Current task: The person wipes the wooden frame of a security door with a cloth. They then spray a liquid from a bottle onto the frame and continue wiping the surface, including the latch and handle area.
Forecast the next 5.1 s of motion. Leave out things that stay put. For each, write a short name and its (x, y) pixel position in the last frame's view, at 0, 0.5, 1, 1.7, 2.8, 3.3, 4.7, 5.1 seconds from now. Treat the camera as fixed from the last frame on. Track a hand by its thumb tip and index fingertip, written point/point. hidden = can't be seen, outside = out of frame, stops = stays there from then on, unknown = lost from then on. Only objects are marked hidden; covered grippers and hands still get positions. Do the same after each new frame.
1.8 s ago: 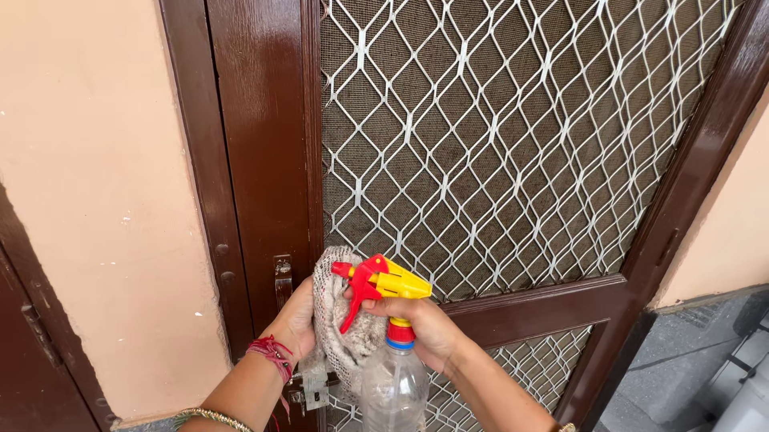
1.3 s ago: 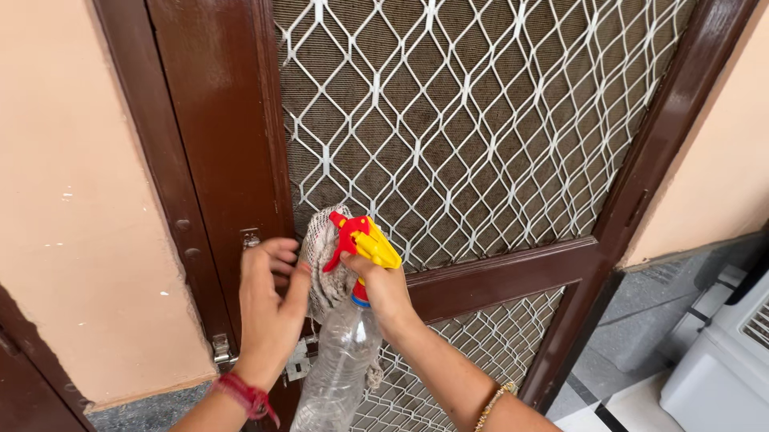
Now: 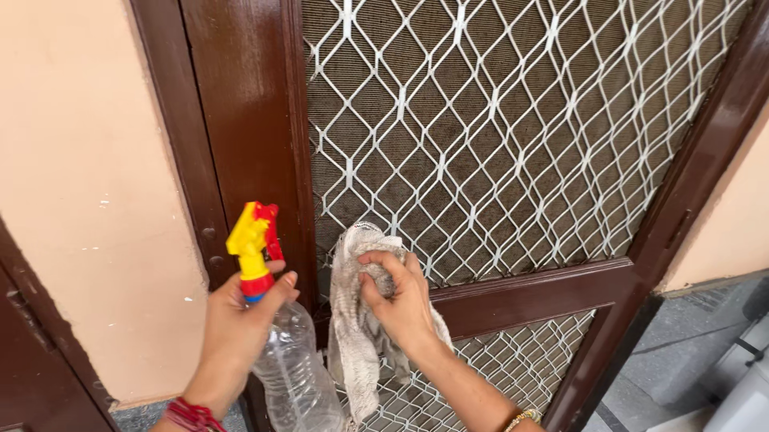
clear spray bottle with yellow and red trigger: (274, 326) (220, 338) (243, 331) (251, 349) (191, 348) (155, 356) (225, 367) (237, 366)
off-white cleaning cloth: (370, 310) (323, 300) (329, 328) (325, 306) (277, 322) (284, 347) (328, 348) (318, 315)
left hand: (291, 279)/(284, 267) (245, 305)/(239, 290) (264, 306)/(257, 293) (274, 317)/(261, 284) (219, 315)/(210, 273) (187, 323)/(180, 297) (251, 338)/(245, 303) (264, 337)/(261, 304)
right hand: (364, 281)/(365, 259) (297, 273)/(299, 226) (312, 320)/(298, 273) (314, 291)/(305, 239) (253, 306)/(240, 248) (246, 320)/(233, 289) (313, 338)/(298, 301) (306, 291)/(304, 250)

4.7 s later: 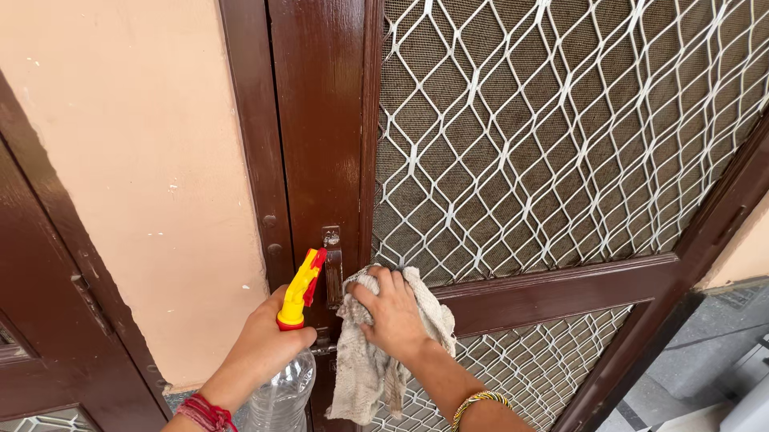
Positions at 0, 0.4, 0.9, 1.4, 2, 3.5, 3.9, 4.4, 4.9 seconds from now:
clear spray bottle with yellow and red trigger: (287, 355) (300, 355) (307, 362) (324, 382) (297, 397) (320, 398) (303, 414) outside outside
off-white cleaning cloth: (382, 338) (379, 306) (378, 324) (397, 346) (386, 339) (411, 344) (429, 343) (396, 397) (394, 424)
left hand: (313, 327)/(301, 292) (326, 327)/(318, 293) (335, 339)/(325, 299) (344, 360)/(336, 317) (319, 371)/(307, 328) (342, 374)/(330, 331) (327, 386)/(308, 342) (310, 411)/(303, 369) (314, 422)/(312, 380)
right hand: (365, 327)/(351, 291) (365, 281)/(365, 240) (358, 307)/(356, 266) (376, 340)/(363, 309) (361, 328)/(352, 287) (395, 340)/(383, 303) (415, 339)/(403, 301) (369, 386)/(360, 346) (372, 406)/(375, 365)

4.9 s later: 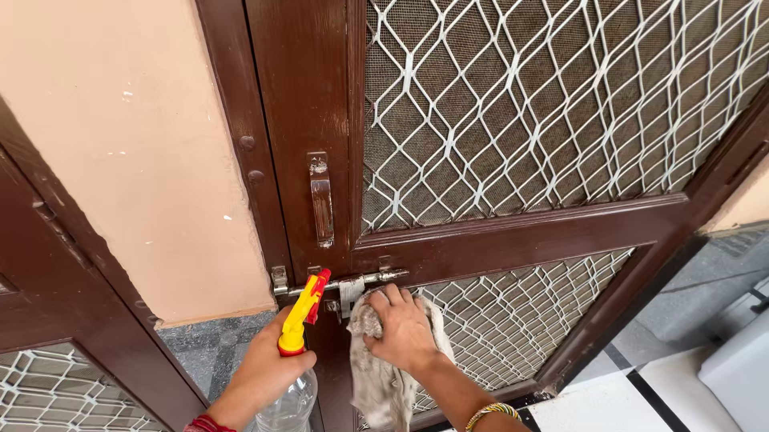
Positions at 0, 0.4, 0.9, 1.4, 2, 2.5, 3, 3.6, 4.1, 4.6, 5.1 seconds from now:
clear spray bottle with yellow and red trigger: (288, 372) (290, 371) (275, 364) (263, 365) (271, 368) (277, 369) (253, 357) (329, 354) (407, 326) (395, 326) (396, 330)
off-white cleaning cloth: (390, 358) (370, 370) (380, 370) (393, 349) (374, 337) (376, 348) (331, 316) (401, 348) (511, 267) (465, 281) (440, 292)
metal door bolt with slotted hasp: (351, 294) (351, 294) (351, 294) (345, 281) (349, 245) stops
left hand: (310, 355)/(307, 316) (311, 350)/(302, 304) (296, 341)/(288, 297) (286, 343)/(278, 296) (294, 350)/(289, 307) (299, 347)/(287, 297) (276, 339)/(273, 296) (346, 339)/(339, 289) (422, 309)/(405, 264) (408, 310)/(385, 270) (406, 313)/(386, 274)
right hand: (368, 341)/(371, 303) (363, 326)/(371, 281) (372, 335)/(383, 299) (407, 284)/(377, 284) (389, 269)/(370, 272) (362, 301)/(376, 265) (309, 302)/(309, 261) (409, 327)/(426, 283) (534, 242)/(557, 223) (448, 264)/(489, 243) (418, 303)/(414, 260)

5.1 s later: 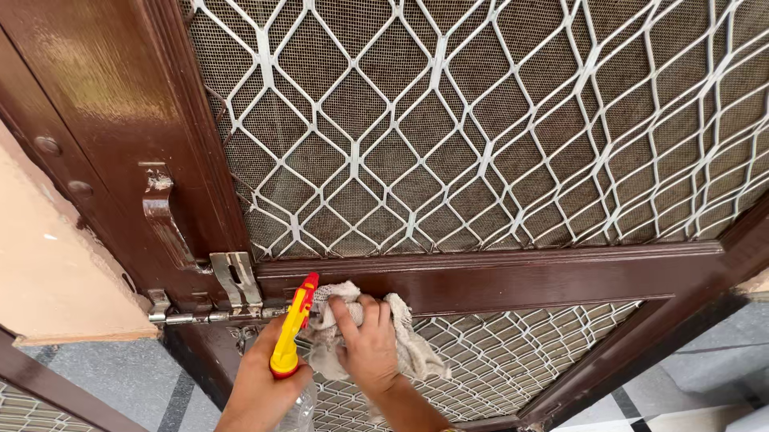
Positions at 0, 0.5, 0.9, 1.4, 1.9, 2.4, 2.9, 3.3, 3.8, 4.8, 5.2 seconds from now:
clear spray bottle with yellow and red trigger: (286, 384) (302, 381) (288, 384) (309, 379) (352, 372) (293, 388) (256, 407) outside (219, 400) outside (187, 431)
off-white cleaning cloth: (364, 336) (452, 350) (370, 326) (406, 323) (550, 314) (416, 338) (336, 380) (278, 421) (272, 387) (288, 407) (253, 397)
left hand: (305, 364)/(294, 309) (319, 360)/(304, 311) (309, 361)/(293, 320) (327, 357)/(315, 308) (369, 354)/(361, 306) (312, 371)/(302, 317) (279, 392)/(273, 338) (205, 425)/(204, 364) (230, 398)/(231, 366) (231, 422)/(222, 396) (202, 416)/(192, 395)
right hand: (340, 344)/(334, 295) (418, 354)/(396, 321) (345, 330)/(329, 274) (412, 322)/(380, 286) (554, 305)/(581, 262) (405, 323)/(436, 291) (311, 398)/(297, 346) outside/(249, 406) (279, 412)/(271, 371) (296, 420)/(284, 403) (238, 377)/(212, 372)

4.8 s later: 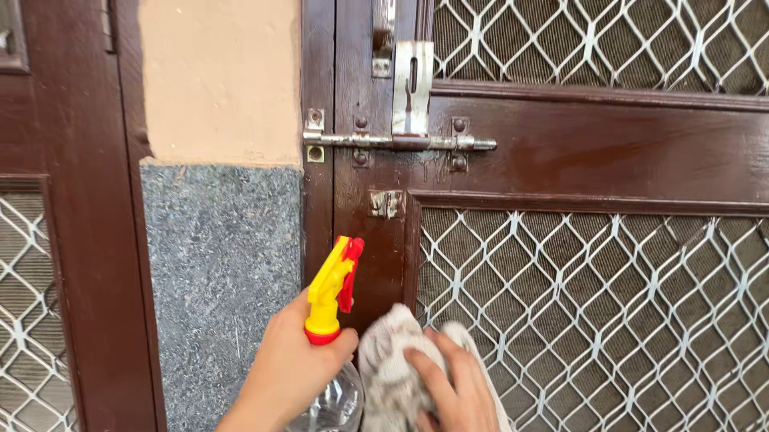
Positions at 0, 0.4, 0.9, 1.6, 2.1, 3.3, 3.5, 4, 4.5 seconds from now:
clear spray bottle with yellow and red trigger: (322, 366) (286, 336) (281, 306) (287, 312) (303, 314) (321, 315) (323, 315) (325, 317) (321, 340)
off-white cleaning cloth: (415, 372) (383, 301) (370, 276) (365, 326) (397, 299) (421, 303) (420, 310) (437, 359) (415, 334)
left hand: (353, 328)/(339, 293) (318, 300)/(301, 285) (310, 292)/(296, 268) (317, 288)/(302, 274) (333, 289)/(321, 272) (350, 285)/(332, 262) (349, 287)/(332, 263) (352, 289)/(337, 260) (349, 304)/(328, 281)
right hand: (423, 407)/(412, 353) (358, 284)/(347, 221) (350, 267)/(346, 207) (358, 330)/(348, 302) (392, 300)/(383, 245) (418, 271)/(435, 207) (409, 284)/(429, 217) (428, 371)/(419, 298) (389, 322)/(380, 251)

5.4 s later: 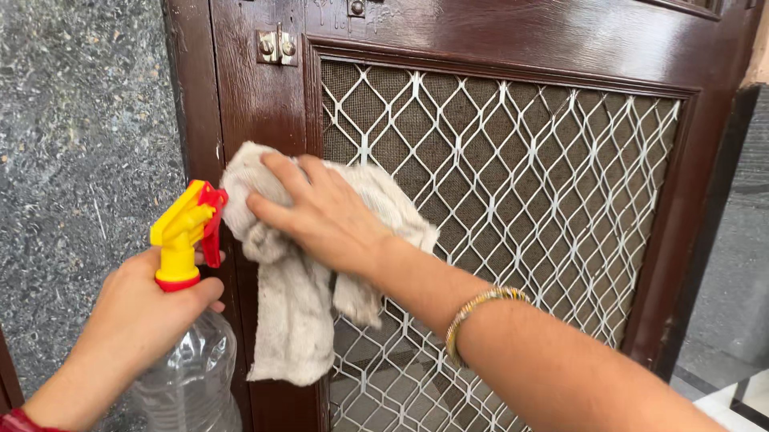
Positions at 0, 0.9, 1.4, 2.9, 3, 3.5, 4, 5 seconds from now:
clear spray bottle with yellow and red trigger: (183, 324) (180, 370) (167, 357) (152, 381) (151, 385) (209, 429) outside outside
off-white cleaning cloth: (310, 250) (293, 320) (329, 308) (291, 233) (284, 247) (300, 373) (319, 377) (305, 403)
left hand: (213, 283)/(193, 279) (214, 330)/(188, 329) (203, 315)/(196, 290) (188, 332)/(169, 325) (191, 335)/(176, 328) (233, 389)/(215, 375) (209, 396)/(189, 377) (227, 407)/(221, 381)
right hand: (293, 222)/(253, 199) (249, 345)/(222, 282) (313, 310)/(267, 301) (269, 223)/(216, 176) (260, 243)/(212, 195) (270, 378)/(234, 349) (300, 378)/(253, 373) (294, 411)/(256, 381)

